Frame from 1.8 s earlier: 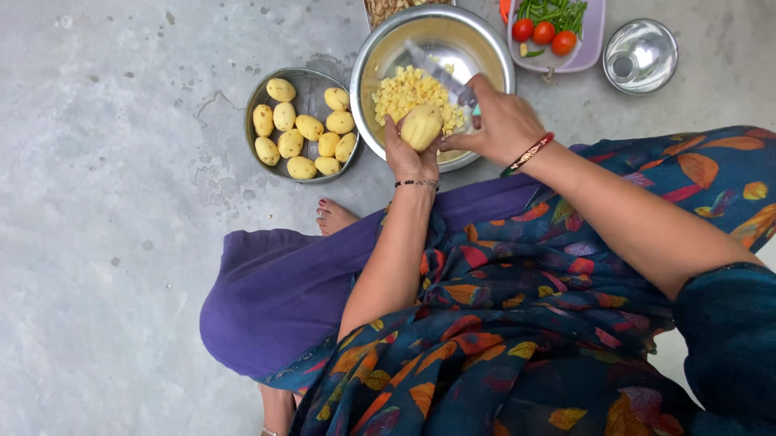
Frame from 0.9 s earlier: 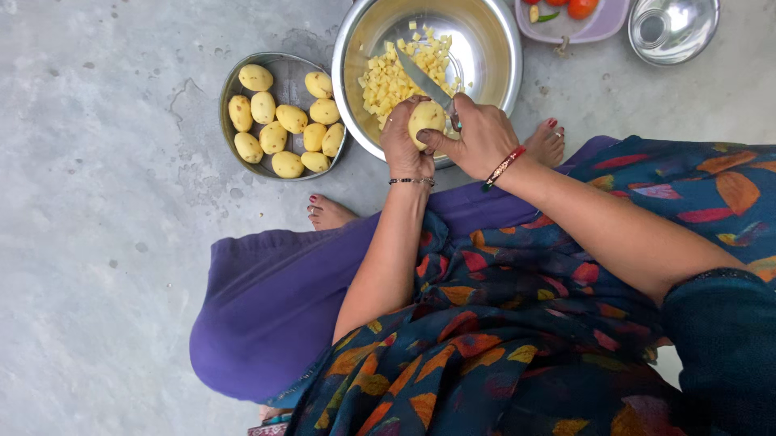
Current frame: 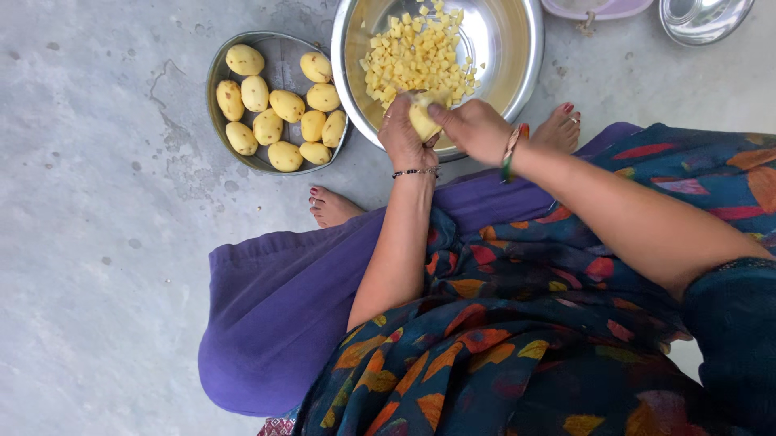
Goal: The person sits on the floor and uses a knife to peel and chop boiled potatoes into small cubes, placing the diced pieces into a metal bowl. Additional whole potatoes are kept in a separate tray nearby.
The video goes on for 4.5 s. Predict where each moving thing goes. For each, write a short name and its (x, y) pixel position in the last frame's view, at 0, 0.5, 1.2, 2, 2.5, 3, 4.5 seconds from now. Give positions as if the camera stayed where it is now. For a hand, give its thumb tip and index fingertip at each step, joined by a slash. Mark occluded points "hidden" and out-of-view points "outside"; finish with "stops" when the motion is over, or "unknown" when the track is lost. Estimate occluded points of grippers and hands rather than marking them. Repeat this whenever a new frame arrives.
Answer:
knife with teal handle: (446, 104) (439, 85) (418, 105) (423, 88) (412, 103) (436, 77) (434, 79)
left hand: (403, 94)/(415, 92) (411, 92)/(421, 91) (402, 98)/(414, 96) (409, 93)/(420, 93) (401, 96)/(417, 90) (416, 83)/(427, 80) (409, 81)/(424, 79)
right hand: (435, 104)/(460, 141) (421, 137)/(461, 116) (426, 117)/(452, 144) (422, 127)/(456, 120) (424, 125)/(446, 141) (423, 127)/(459, 106) (423, 132)/(460, 106)

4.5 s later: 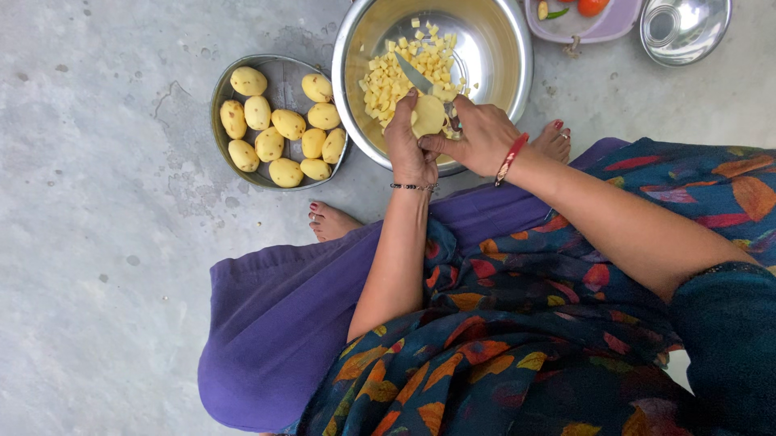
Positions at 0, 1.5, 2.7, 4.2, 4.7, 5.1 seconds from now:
knife with teal handle: (432, 93) (438, 95) hidden hidden (440, 109) (437, 111)
left hand: (407, 95)/(422, 93) (409, 96)/(428, 99) (398, 90)/(422, 99) (382, 103)/(426, 115) (373, 105)/(421, 84) (383, 100)/(439, 93)
right hand: (422, 144)/(458, 119) (425, 145)/(463, 124) (429, 128)/(447, 165) (429, 148)/(433, 158) (430, 137)/(454, 138) (429, 146)/(458, 126)

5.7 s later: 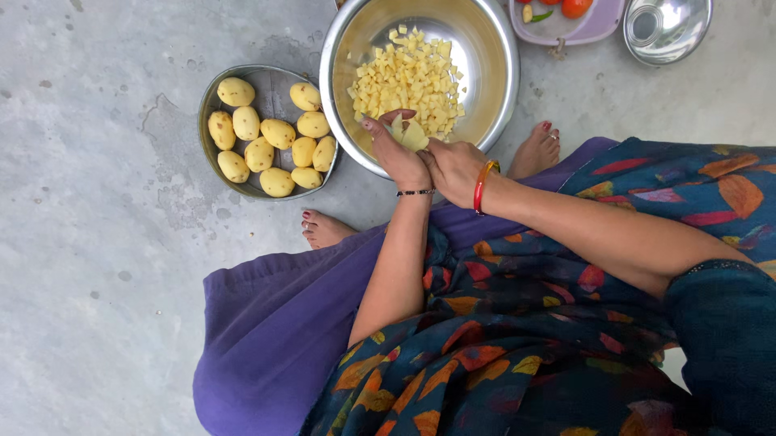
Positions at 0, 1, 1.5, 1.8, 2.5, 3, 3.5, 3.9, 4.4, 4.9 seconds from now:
knife with teal handle: hidden (441, 111) (431, 99) (448, 79) (442, 80) (435, 98) (431, 103) (434, 95) (431, 104) (430, 102)
peeled potato: (410, 134) (419, 118) (419, 120) (422, 111) (425, 112) (428, 117) (425, 115) (429, 109) (422, 110) (425, 118)
left hand: (366, 122)/(412, 118) (403, 108)/(418, 101) (437, 119)/(424, 107) (424, 121)/(408, 97) (423, 116)/(420, 105) (428, 117)/(426, 111) (430, 117)/(424, 110) (426, 114)/(424, 105) (424, 114)/(424, 103) (429, 124)/(425, 109)
right hand: (423, 153)/(432, 157) (444, 105)/(461, 137) (441, 100)/(446, 131) (448, 94)/(458, 122) (438, 106)/(458, 112) (438, 106)/(452, 128) (433, 111)/(456, 133) (435, 113)/(455, 125) (434, 112)/(453, 135) (432, 112)/(457, 132)

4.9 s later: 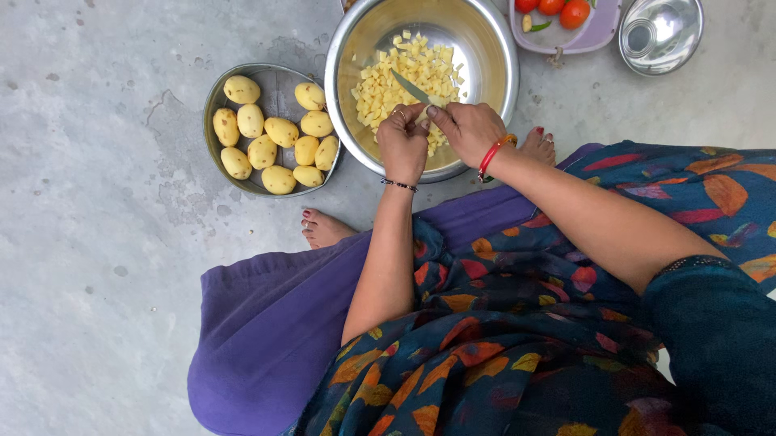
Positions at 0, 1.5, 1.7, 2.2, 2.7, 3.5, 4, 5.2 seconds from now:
knife with teal handle: (428, 101) (427, 99) (434, 94) (438, 100) (433, 103) (439, 78) (450, 90) (284, 60)
peeled potato: (241, 90) (241, 90) (241, 90) (241, 90) (241, 90) (241, 90) (241, 90) (284, 62)
left hand: (426, 122)/(423, 107) (420, 115)/(420, 105) (424, 119)/(426, 106) (426, 122)/(429, 108) (428, 119)/(428, 110) (406, 110)/(396, 110) (395, 119)/(370, 120) (392, 106)/(387, 113)
right hand: (430, 110)/(454, 131) (428, 118)/(451, 126) (427, 119)/(450, 120) (428, 121)/(453, 119) (429, 111)/(452, 128) (463, 101)/(462, 99) (459, 97)/(467, 93) (291, 73)/(281, 43)

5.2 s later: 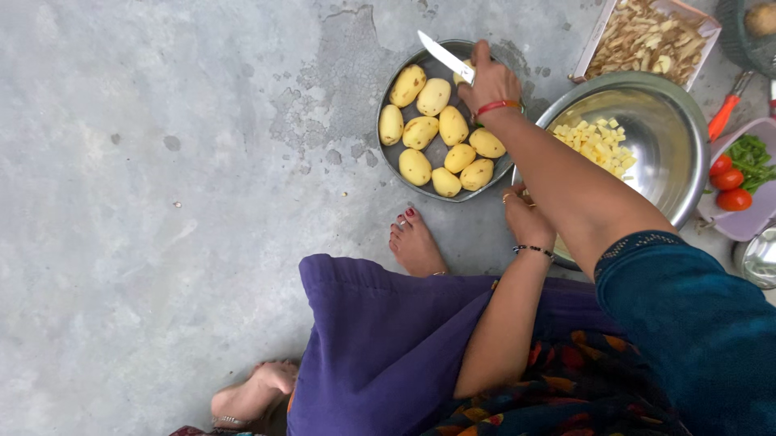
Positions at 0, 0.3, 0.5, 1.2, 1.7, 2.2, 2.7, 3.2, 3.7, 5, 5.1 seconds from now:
knife with teal handle: (463, 70) (525, 85) (610, 153) (685, 280) (675, 283) (606, 258) (677, 261) (628, 288) hidden hidden hidden
peeled potato: (467, 75) (507, 119) (576, 189) (624, 272) (612, 278) (612, 263) (624, 263) (606, 257) (603, 249) (596, 251) (597, 248)
left hand: (545, 188)/(527, 186) (503, 176)/(518, 164) (546, 165)/(581, 164) (626, 262)/(665, 260) (608, 256)/(645, 263) (602, 247)/(625, 230) (600, 235)/(643, 250) (600, 242)/(620, 213) (594, 231)/(619, 227) (600, 239)/(613, 243) (601, 238)/(614, 241)
right hand: (460, 86)/(474, 55) (510, 137)/(530, 96) (607, 189)/(613, 159) (634, 329)/(671, 299) (618, 340)/(658, 299) (618, 302)/(617, 295) (627, 318)/(663, 279) (612, 298)/(624, 289) (625, 313)/(628, 300) (616, 303)/(609, 301) (620, 303)/(612, 302)

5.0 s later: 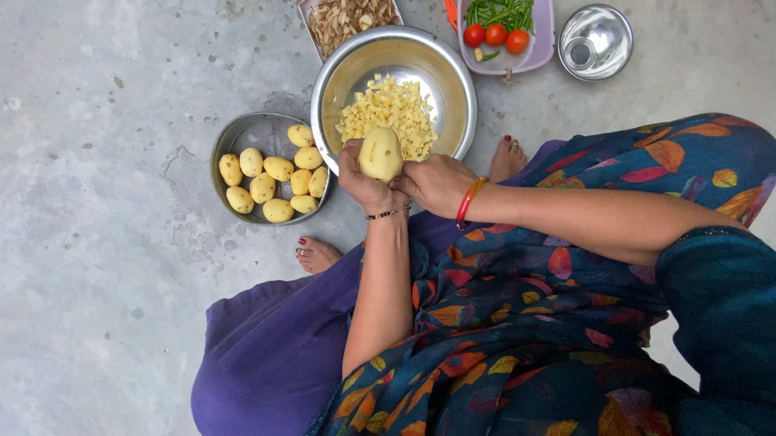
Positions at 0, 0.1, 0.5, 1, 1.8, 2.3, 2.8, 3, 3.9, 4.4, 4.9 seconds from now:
knife with teal handle: hidden hidden (401, 109) (394, 111) (361, 145) (387, 119) (398, 144) (402, 154) (397, 139) (395, 130) (414, 112)
left hand: (352, 147)/(362, 143) (350, 147)/(361, 140) (357, 131)/(363, 132) (366, 133)/(382, 117) (360, 136)/(376, 118) (337, 127)/(361, 115) (324, 125)/(365, 121) (326, 127)/(364, 120) (346, 134)/(361, 125) (363, 137)/(381, 131) (368, 133)/(375, 116)
right hand: (392, 181)/(410, 180) (391, 179)/(410, 180) (393, 177)/(425, 125) (395, 185)/(419, 129) (380, 168)/(407, 156) (390, 184)/(414, 136) (382, 173)/(401, 169) (382, 179)/(406, 151) (392, 173)/(407, 168) (392, 179)/(420, 140) (429, 123)/(428, 125)

